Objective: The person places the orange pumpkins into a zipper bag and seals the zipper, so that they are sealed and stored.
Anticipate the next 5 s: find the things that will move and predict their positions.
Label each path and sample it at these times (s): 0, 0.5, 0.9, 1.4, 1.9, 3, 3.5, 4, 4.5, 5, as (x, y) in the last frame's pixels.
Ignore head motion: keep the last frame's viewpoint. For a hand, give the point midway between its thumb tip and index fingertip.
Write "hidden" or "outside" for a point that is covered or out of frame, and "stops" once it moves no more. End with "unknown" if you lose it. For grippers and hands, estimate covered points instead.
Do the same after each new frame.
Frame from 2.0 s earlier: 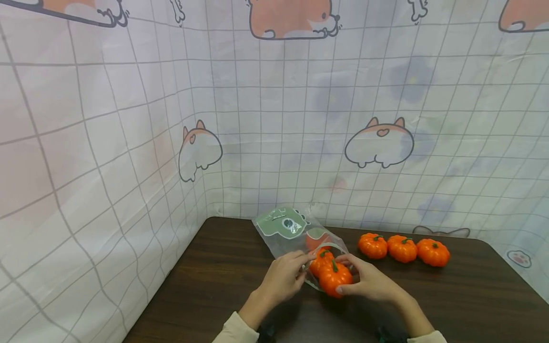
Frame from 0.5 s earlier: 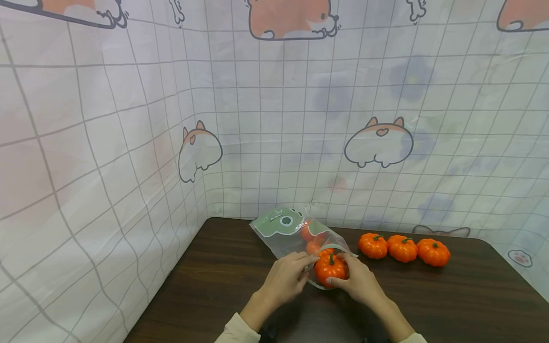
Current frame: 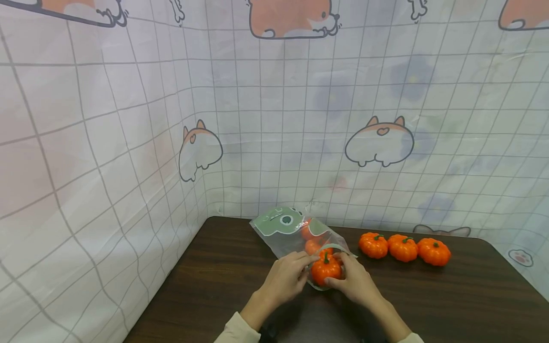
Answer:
small orange pumpkin: (327, 270) (326, 269) (328, 265) (321, 267) (320, 265) (310, 262) stops
right hand: (326, 263) (324, 259) (327, 258) (318, 262) (320, 262) (329, 259) (359, 242) (375, 237) (381, 236) (376, 233)

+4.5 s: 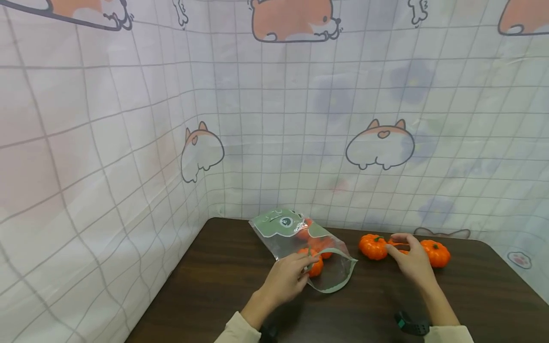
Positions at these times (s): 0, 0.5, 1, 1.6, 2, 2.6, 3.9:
small orange pumpkin: (373, 247) (373, 247) (373, 247) (370, 248) (368, 248) (368, 250) (374, 261)
right hand: (382, 238) (377, 235) (372, 235) (366, 243) (364, 245) (364, 247) (370, 257)

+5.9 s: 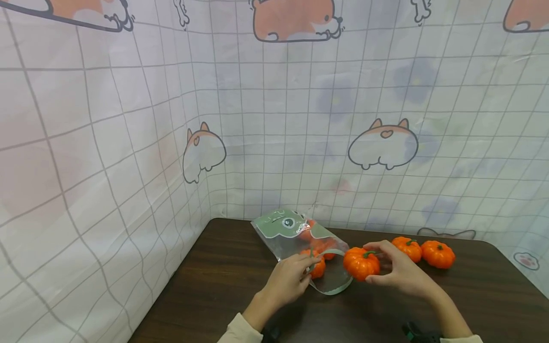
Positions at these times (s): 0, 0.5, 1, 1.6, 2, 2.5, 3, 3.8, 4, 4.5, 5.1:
small orange pumpkin: (361, 264) (347, 276) (338, 282) (331, 283) (327, 279) (324, 276) (322, 274) (305, 259) stops
right hand: (360, 258) (346, 269) (337, 276) (329, 276) (323, 272) (320, 269) (318, 267) (313, 272) (314, 271) (332, 265) (358, 245)

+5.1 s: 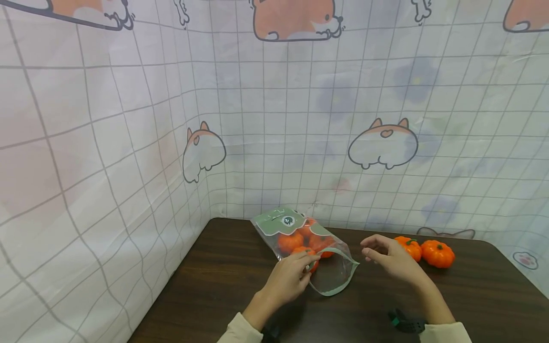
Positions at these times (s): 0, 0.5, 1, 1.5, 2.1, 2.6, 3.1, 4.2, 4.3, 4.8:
small orange pumpkin: (409, 248) (409, 248) (409, 248) (409, 248) (409, 248) (404, 249) (401, 253) (398, 259) stops
right hand: (357, 244) (371, 239) (386, 237) (403, 236) (412, 239) (404, 238) (396, 244) (393, 251) stops

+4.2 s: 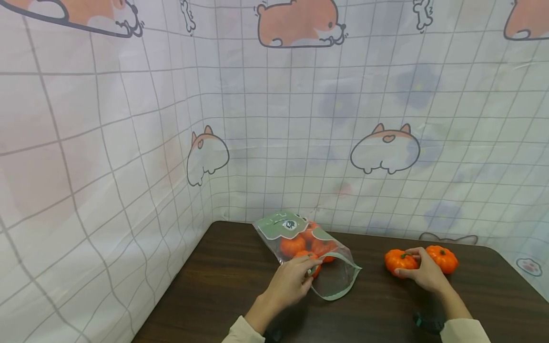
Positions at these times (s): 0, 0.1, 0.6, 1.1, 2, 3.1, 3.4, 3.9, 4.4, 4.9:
small orange pumpkin: (401, 263) (400, 264) (398, 262) (393, 258) (376, 258) (349, 280) (343, 285) (336, 287) (330, 287) (327, 282)
right hand: (395, 255) (395, 256) (392, 256) (387, 253) (373, 252) (347, 273) (341, 278) (334, 278) (327, 279) (322, 274)

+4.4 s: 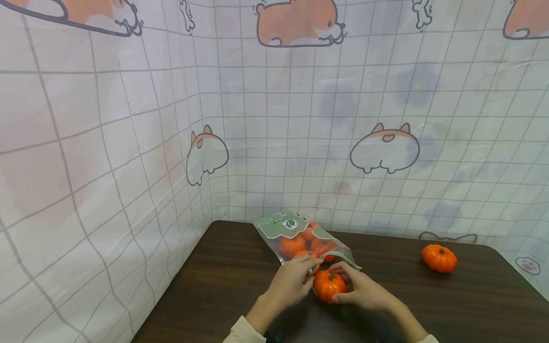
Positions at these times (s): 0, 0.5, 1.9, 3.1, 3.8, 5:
small orange pumpkin: (329, 286) (326, 281) (322, 279) (321, 275) stops
right hand: (327, 278) (322, 273) (323, 274) (333, 273) (376, 235) (435, 248)

